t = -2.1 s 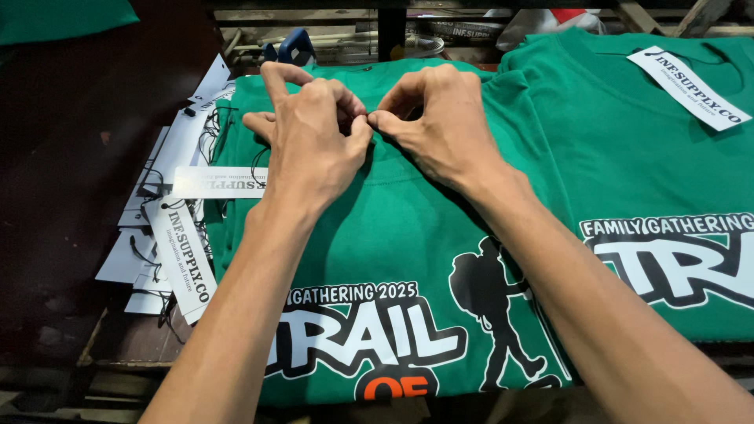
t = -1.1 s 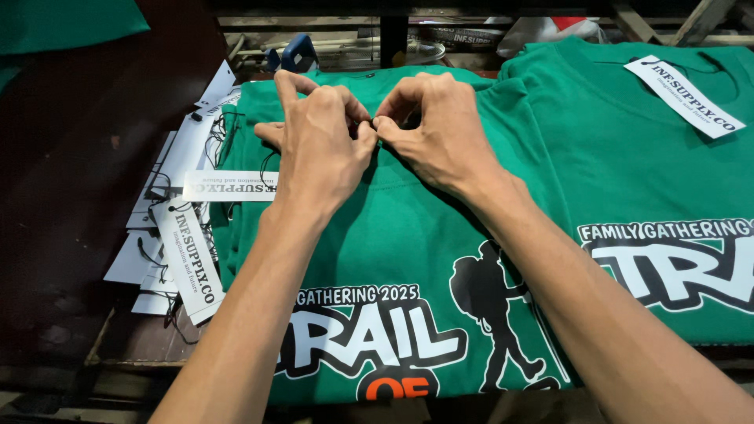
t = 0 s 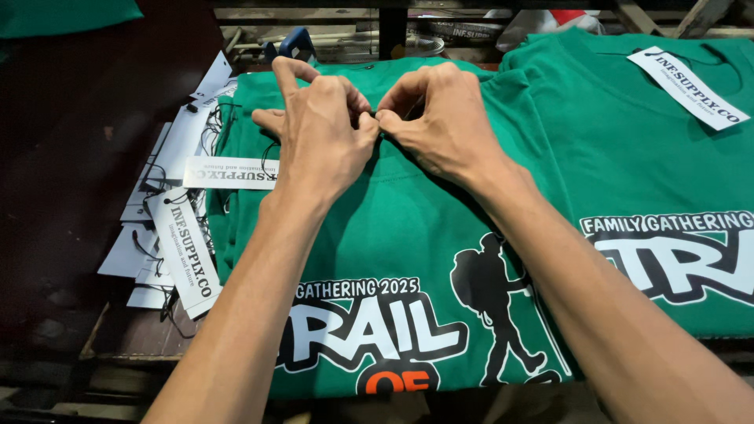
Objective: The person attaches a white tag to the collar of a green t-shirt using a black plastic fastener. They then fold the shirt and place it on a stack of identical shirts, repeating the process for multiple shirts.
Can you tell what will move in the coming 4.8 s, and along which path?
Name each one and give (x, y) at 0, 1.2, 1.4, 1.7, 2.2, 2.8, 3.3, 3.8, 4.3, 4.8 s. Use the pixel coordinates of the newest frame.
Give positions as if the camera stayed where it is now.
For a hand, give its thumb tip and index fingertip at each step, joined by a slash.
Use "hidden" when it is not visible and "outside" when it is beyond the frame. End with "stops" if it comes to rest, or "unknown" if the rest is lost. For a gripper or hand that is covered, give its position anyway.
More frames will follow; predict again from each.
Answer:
left hand: (363, 126)/(360, 129) (370, 119)/(361, 117) (367, 121)/(363, 117) (367, 122)/(360, 116) (369, 121)/(356, 117) (366, 120)/(363, 109) (368, 115)/(349, 116) (356, 131)/(354, 126) (362, 133)/(362, 134) (364, 137)/(368, 144)
right hand: (386, 116)/(378, 119) (386, 115)/(382, 118) (387, 119)/(379, 119) (386, 114)/(380, 120) (382, 116)/(380, 119) (387, 117)/(382, 122) (382, 117)/(378, 117) (382, 120)/(388, 120) (380, 125)/(389, 125) (391, 124)/(401, 127)

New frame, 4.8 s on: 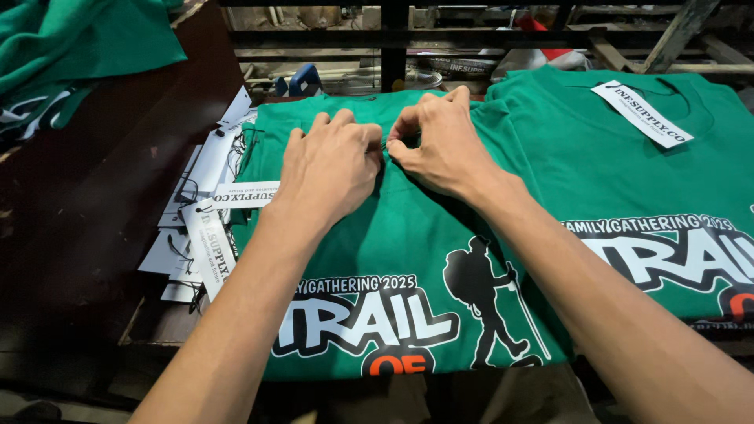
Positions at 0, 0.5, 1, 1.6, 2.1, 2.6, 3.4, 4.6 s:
white hang tag with black cord: (257, 194) (246, 196) (247, 197) (247, 200) (252, 201) (247, 203) (262, 181) (334, 161)
left hand: (368, 156)/(371, 162) (337, 172)/(333, 158) (365, 175)/(334, 167) (360, 172)/(332, 160) (354, 168)/(323, 170) (283, 200)/(271, 163) (323, 183)/(252, 158) (327, 185)/(281, 163)
right hand: (391, 146)/(400, 148) (390, 147)/(398, 149) (389, 147)/(387, 146) (391, 144)/(389, 147) (413, 138)/(412, 143) (410, 137)/(411, 146) (438, 128)/(437, 133) (515, 128)/(539, 129)

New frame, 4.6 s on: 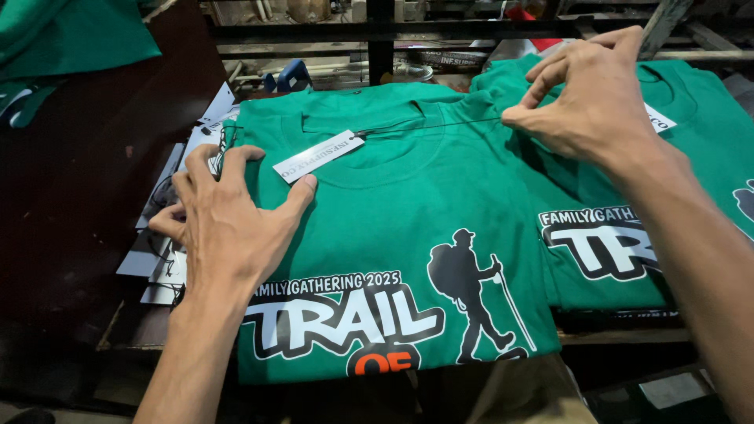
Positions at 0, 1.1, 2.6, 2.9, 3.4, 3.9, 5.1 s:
green printed t-shirt: (381, 233) (378, 235) (376, 211) (377, 221) (378, 219) (376, 217) (375, 192)
white hang tag with black cord: (318, 157) (321, 158) (303, 135) (315, 155) (316, 156) (319, 156) (324, 135)
left hand: (309, 181)/(263, 159) (257, 123)/(241, 114) (252, 79)/(257, 76) (270, 119)/(225, 110) (266, 132)/(225, 126) (276, 135)/(218, 117) (265, 139)/(276, 138)
right hand: (500, 118)/(525, 119) (455, 92)/(458, 83) (445, 96)/(495, 46) (449, 101)/(469, 92) (430, 115)/(464, 76) (436, 130)/(454, 118) (447, 104)/(438, 93)

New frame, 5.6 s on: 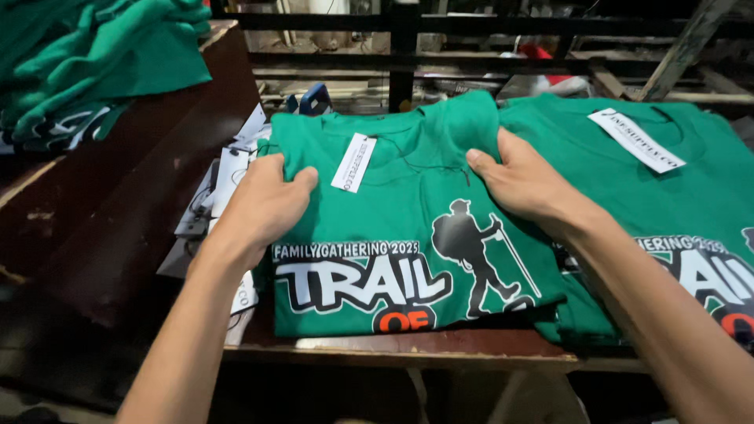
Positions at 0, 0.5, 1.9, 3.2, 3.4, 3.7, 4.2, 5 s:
green printed t-shirt: (401, 220) (428, 184) (688, 233) (655, 226) (655, 226) (658, 226) (652, 228) (664, 229)
white hang tag with black cord: (353, 163) (369, 126) (671, 135) (616, 133) (616, 134) (623, 133) (618, 134) (634, 126)
left hand: (308, 174)/(293, 196) (308, 140)/(302, 157) (606, 131)/(577, 165) (536, 119)/(515, 147) (537, 125)/(517, 156) (540, 123)/(513, 153) (536, 96)/(524, 98) (663, 159)/(647, 145)
right hand: (468, 154)/(454, 146) (505, 100)/(489, 104) outside (745, 105)/outside (740, 107)/(750, 144) (753, 117)/outside (742, 107)/(743, 115) (735, 183)/(749, 195)

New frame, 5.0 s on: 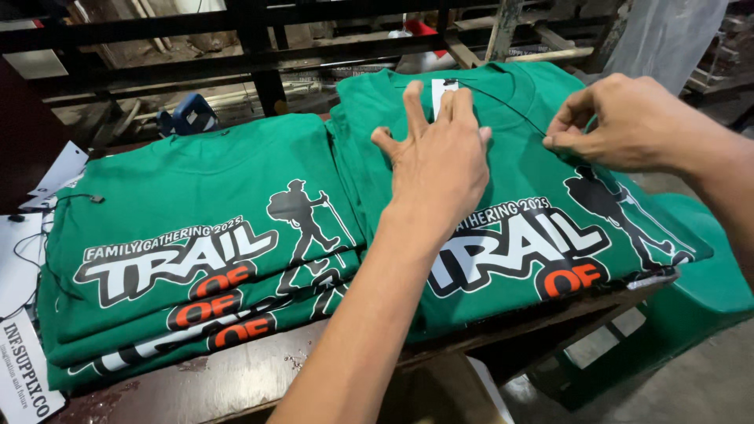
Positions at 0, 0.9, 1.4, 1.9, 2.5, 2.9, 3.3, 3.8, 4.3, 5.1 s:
white hang tag with black cord: (444, 106) (460, 95) (452, 104) (449, 106) (447, 111) stops
left hand: (478, 132)/(465, 120) (483, 112)/(485, 94) (476, 130)/(471, 112) (480, 102)/(455, 93) (359, 65)/(349, 56) (425, 114)/(369, 99) (414, 94)/(373, 78) (496, 178)/(422, 131) (481, 182)/(402, 141) (470, 165)/(393, 123)
right hand: (546, 142)/(560, 149) (497, 88)/(491, 121) (477, 99)/(494, 109) (505, 105)/(516, 115) (542, 53)/(559, 48) (532, 73)/(528, 64) (531, 79)/(536, 61) (518, 146)/(529, 102) (535, 148)/(542, 98) (510, 137)/(530, 85)

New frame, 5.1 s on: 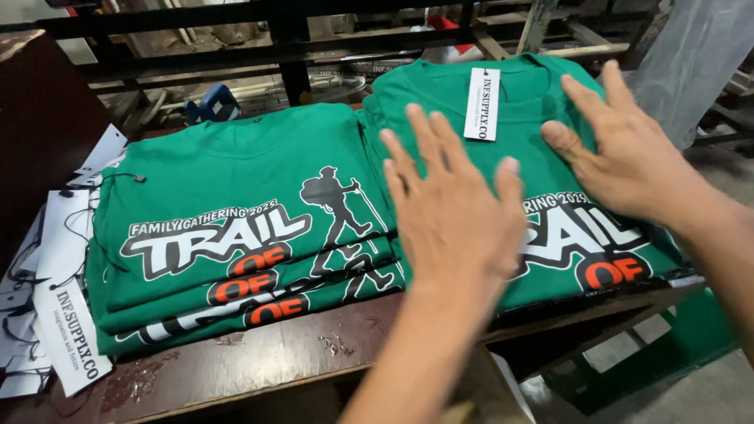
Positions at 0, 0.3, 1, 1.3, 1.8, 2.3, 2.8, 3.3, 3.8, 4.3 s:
green printed t-shirt: (236, 200) (236, 200) (236, 200) (236, 200) (236, 200) (236, 200) (240, 205) (237, 183) (228, 184) (249, 193)
left hand: (509, 156)/(432, 111) (550, 188)/(452, 144) (494, 132)/(454, 107) (506, 154)/(484, 106) (301, 182)/(285, 186) (298, 246)/(277, 211) (293, 257)/(276, 212) (222, 230)/(250, 192) (104, 270)/(119, 241) (98, 189)/(122, 165)
right hand: (550, 129)/(571, 77) (542, 144)/(575, 97) (555, 107)/(566, 72) (536, 86)/(516, 71) (390, 172)/(385, 166) (337, 252)/(329, 222) (324, 221)/(326, 222) (323, 174)/(325, 176) (344, 177)/(341, 153) (340, 195)/(341, 186)

